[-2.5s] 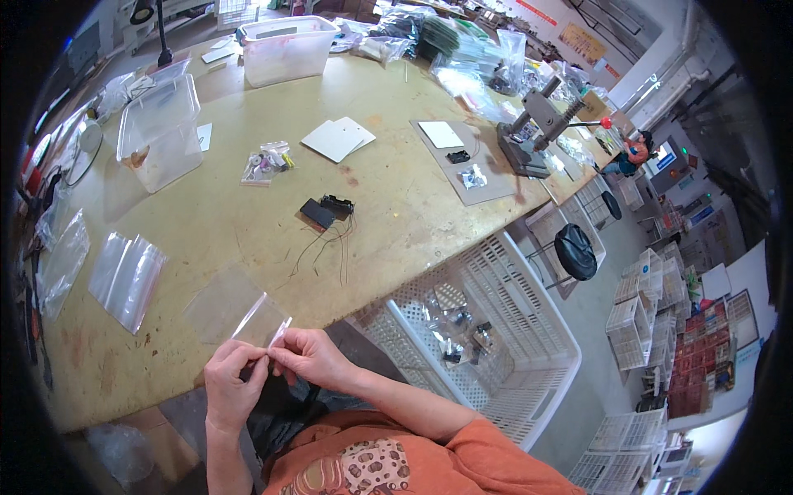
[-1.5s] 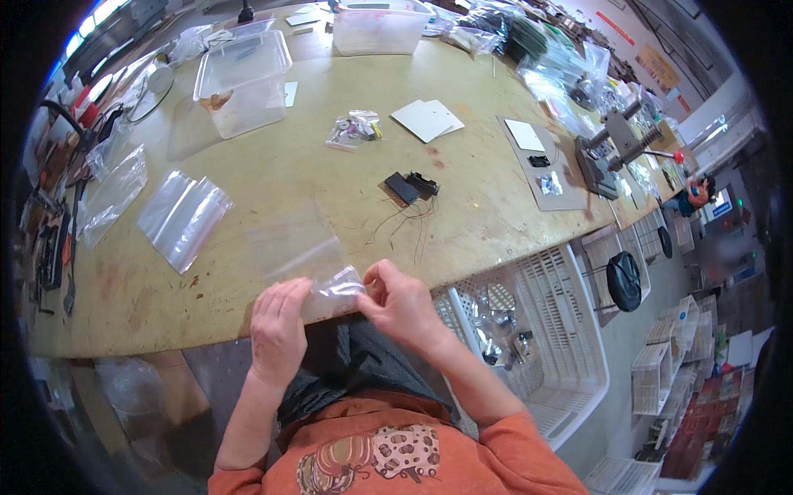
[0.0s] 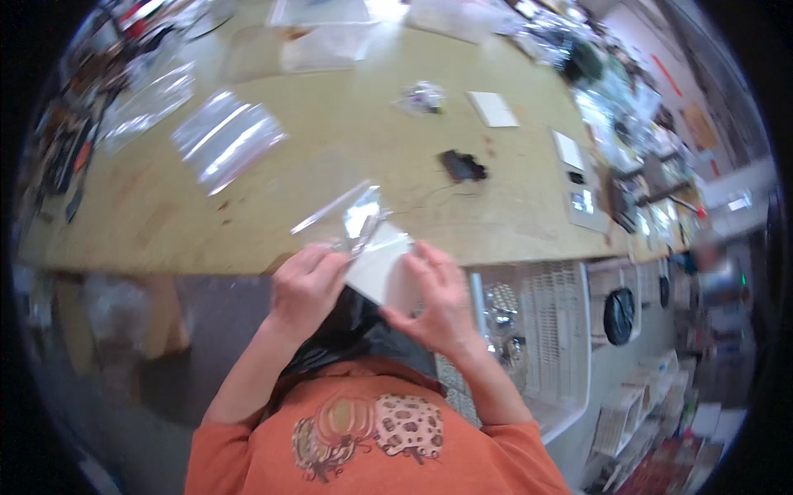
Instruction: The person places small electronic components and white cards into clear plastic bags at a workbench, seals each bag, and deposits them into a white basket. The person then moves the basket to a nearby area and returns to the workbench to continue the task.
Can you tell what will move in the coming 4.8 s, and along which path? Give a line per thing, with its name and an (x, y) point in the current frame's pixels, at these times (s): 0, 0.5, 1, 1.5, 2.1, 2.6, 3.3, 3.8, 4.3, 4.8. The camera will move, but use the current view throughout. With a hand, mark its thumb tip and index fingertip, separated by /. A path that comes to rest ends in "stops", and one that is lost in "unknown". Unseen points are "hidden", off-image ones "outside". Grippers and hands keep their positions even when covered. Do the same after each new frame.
clear zip bag: (332, 213) (337, 207) (344, 206) (337, 197) (335, 199) (325, 204) (342, 189) (347, 192) (343, 191) (341, 205)
white card: (384, 266) (368, 248) (336, 205) (336, 196) (332, 198) (316, 203) (320, 176) (330, 175) (326, 176) (320, 190)
black battery holder with wires: (472, 167) (472, 167) (472, 167) (492, 153) (362, 252) (361, 218) (339, 174) (351, 177) (349, 176) (346, 188)
small packet of components: (428, 97) (428, 97) (428, 97) (428, 97) (428, 97) (428, 97) (428, 97) (440, 123) (380, 236) (361, 227)
left hand: (336, 267)/(339, 262) (337, 268)/(345, 252) (357, 253)/(357, 251) (349, 242)/(350, 240) (345, 233)/(349, 227) (366, 239)/(369, 230) (356, 243)/(355, 238) (360, 240)/(358, 238) (360, 232)/(361, 226) (350, 278)/(353, 259)
right hand: (388, 310)/(411, 258) (368, 296)/(394, 256) (394, 260)/(397, 250) (500, 161)/(505, 153) (380, 271)/(373, 253) (374, 264)/(370, 242) (411, 211)/(406, 197) (448, 132)/(449, 129) (390, 271)/(386, 255) (401, 280)/(390, 252)

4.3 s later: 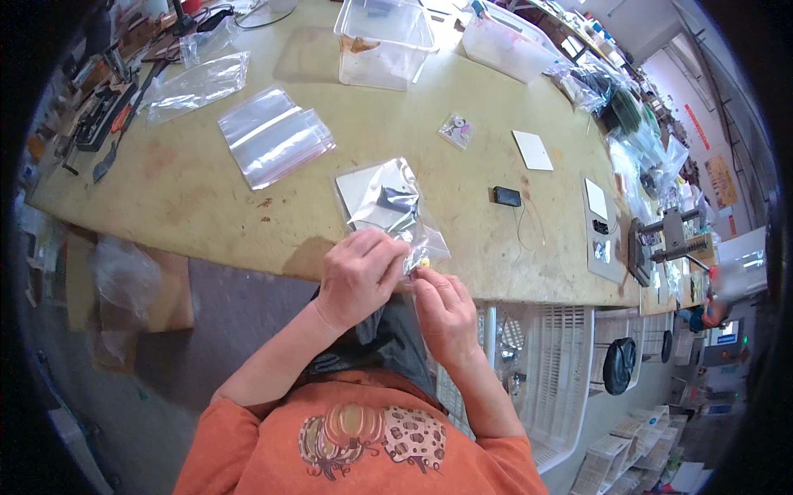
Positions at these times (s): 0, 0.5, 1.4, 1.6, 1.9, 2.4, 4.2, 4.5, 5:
clear zip bag: (389, 213) (382, 225) (423, 316) (434, 329) (442, 339) (511, 325) hidden hidden hidden
small packet of components: (416, 261) (399, 250) hidden hidden hidden (489, 331) hidden hidden hidden
left hand: (399, 255)/(401, 250) (380, 296)/(387, 279) (385, 295)/(385, 289) (423, 316)/(431, 311) (430, 327)/(432, 326) (378, 278)/(378, 276) (381, 281)/(387, 274) (377, 266)/(375, 265) (364, 263)/(373, 258)
right hand: (418, 296)/(418, 281) (426, 305)/(421, 278) (459, 330)/(464, 325) (440, 326)/(447, 323) (447, 333)/(455, 328) (570, 330)/(569, 328) (390, 273)/(385, 284) (384, 277)/(381, 286) (454, 247)/(461, 228)

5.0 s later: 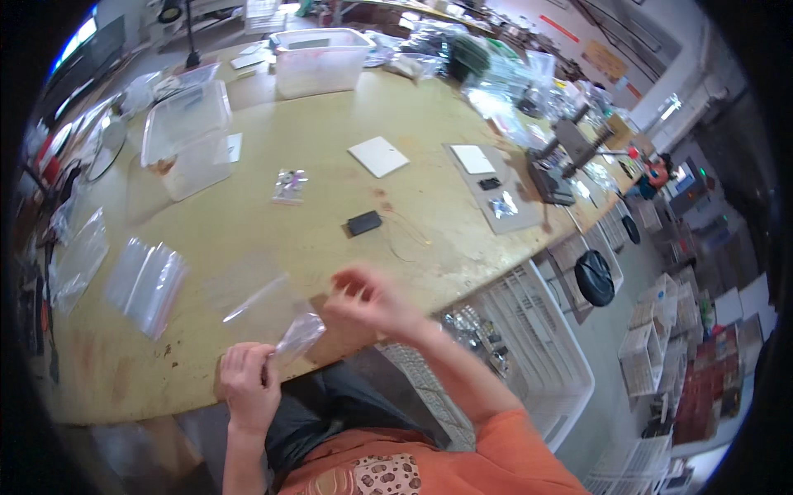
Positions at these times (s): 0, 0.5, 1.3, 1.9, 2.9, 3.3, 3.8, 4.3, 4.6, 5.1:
clear zip bag: (266, 309) (263, 308) (256, 314) (266, 317) (266, 307) (267, 311) (258, 317) (258, 323) (266, 335) (202, 293)
white card: (378, 156) (371, 160) (327, 354) (307, 346) (270, 312) (272, 313) (259, 317) (255, 319) (257, 333) (197, 284)
black battery holder with wires: (364, 223) (364, 223) (364, 223) (364, 223) (376, 253) (322, 346) (304, 356) (297, 336) (268, 343) (237, 335)
left hand: (267, 360)/(267, 354) (280, 360)/(277, 352) (291, 359)/(286, 358) (290, 367)/(287, 354) (285, 350)/(287, 340) (285, 342)/(285, 339) (292, 342)/(292, 334) (293, 346)/(295, 337) (314, 363)/(316, 354) (183, 305)/(185, 294)
right hand: (333, 304)/(332, 281) (368, 179)/(399, 139) (352, 380)/(342, 309) (339, 383)/(338, 358) (370, 259)/(372, 249) (336, 355)/(331, 348) (316, 366)/(303, 354) (318, 358)/(304, 349) (316, 358)/(307, 346) (328, 282)/(313, 264)

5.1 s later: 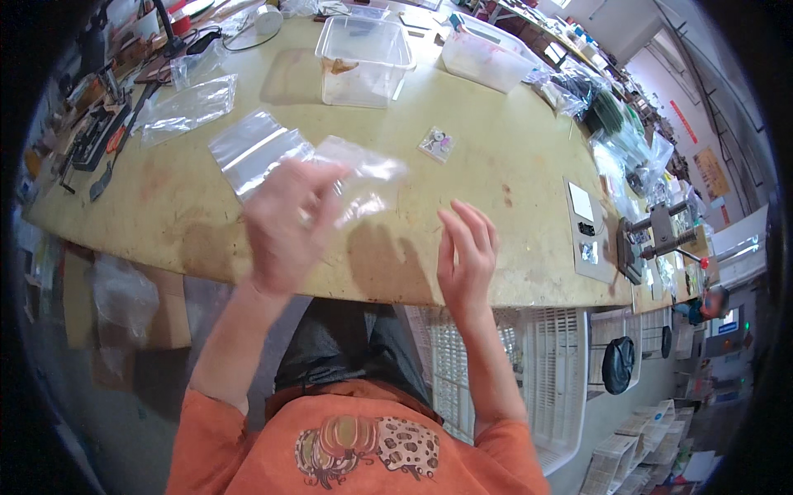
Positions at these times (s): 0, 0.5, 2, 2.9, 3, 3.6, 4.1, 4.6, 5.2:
clear zip bag: (357, 179) (346, 232) (343, 225) (405, 323) (417, 349) (410, 317) (458, 325) hidden hidden
white card: (353, 171) (333, 222) (337, 212) (404, 362) (417, 388) hidden hidden hidden hidden
black battery holder with wires: (342, 237) (313, 222) (315, 209) hidden hidden hidden hidden hidden hidden
small packet of components: (436, 144) (434, 141) (368, 246) (427, 343) (440, 364) hidden hidden hidden hidden
clear zip bag: hidden hidden hidden hidden hidden hidden hidden (263, 160) (365, 227)
left hand: (328, 181)/(341, 172) (373, 278)/(371, 276) (354, 281)/(360, 268) (352, 283)/(333, 285) (375, 276)/(359, 280) (389, 295)/(385, 286) (371, 315)/(366, 319) (253, 168)/(246, 169) (357, 253)/(354, 255)
right hand: (447, 233)/(445, 212) (431, 153)/(433, 147) (377, 286)/(376, 256) (458, 336)/(466, 321) (477, 323)/(481, 303) (438, 310)/(439, 306) (529, 312)/(527, 310) (551, 352)/(551, 346) (395, 278)/(385, 280)

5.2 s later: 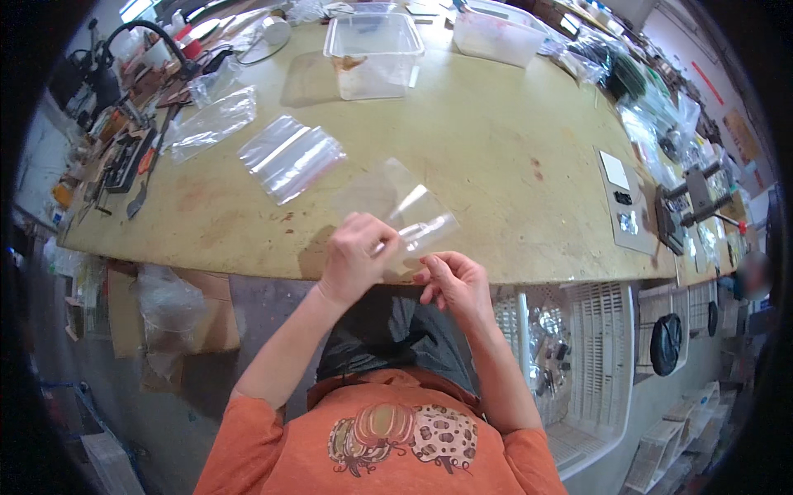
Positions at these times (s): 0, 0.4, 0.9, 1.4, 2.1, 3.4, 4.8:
clear zip bag: (396, 210) (424, 220) (438, 225) (449, 218) (448, 219) (434, 224) (447, 218)
white card: (613, 170) (613, 170) (613, 170) (613, 170) (562, 144) (458, 262) (435, 210)
left hand: (391, 237)/(388, 238) (420, 270)/(420, 264) (418, 259)/(415, 257) (412, 260)/(425, 250) (428, 263)/(434, 253) (426, 273)/(432, 263) (449, 262)/(449, 262)
right hand: (431, 259)/(421, 262) (438, 269)/(430, 275) (429, 274)/(424, 285) (559, 197)/(577, 184) (558, 167)/(582, 143) (461, 307)/(481, 282) (545, 248)/(548, 240)

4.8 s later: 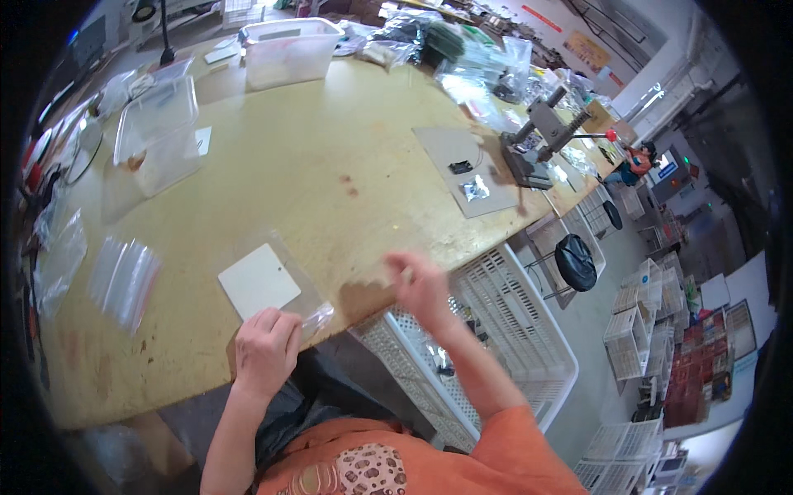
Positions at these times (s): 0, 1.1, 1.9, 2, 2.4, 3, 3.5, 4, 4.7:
clear zip bag: (275, 285) (274, 285) (278, 284) (276, 285) (275, 285) (268, 282) (256, 282) (260, 291) (293, 308)
white card: (259, 283) (265, 277) (264, 283) (263, 284) (264, 286) (254, 288) (239, 290) (238, 301) (273, 307)
black battery holder with wires: (461, 167) (456, 182) (448, 189) (446, 191) (442, 199) (369, 270) (306, 308) (284, 296) (293, 308)
small packet of components: (475, 188) (467, 168) (456, 185) (453, 188) (450, 195) (388, 272) (322, 314) (297, 303) (299, 317)
left hand: (296, 326)/(295, 328) (299, 331)/(298, 329) (297, 323)/(294, 321) (296, 323)/(293, 319) (293, 319)/(291, 317) (288, 315)/(283, 318) (277, 306)/(277, 301) (303, 329)/(304, 318) (311, 373)/(304, 350)
right hand: (392, 266)/(391, 257) (460, 172)/(470, 167) (446, 197)/(464, 194) (447, 199)/(463, 194) (450, 202)/(456, 198) (365, 286)/(372, 275) (301, 322)/(301, 303) (311, 327)/(303, 327) (334, 353)/(326, 344)

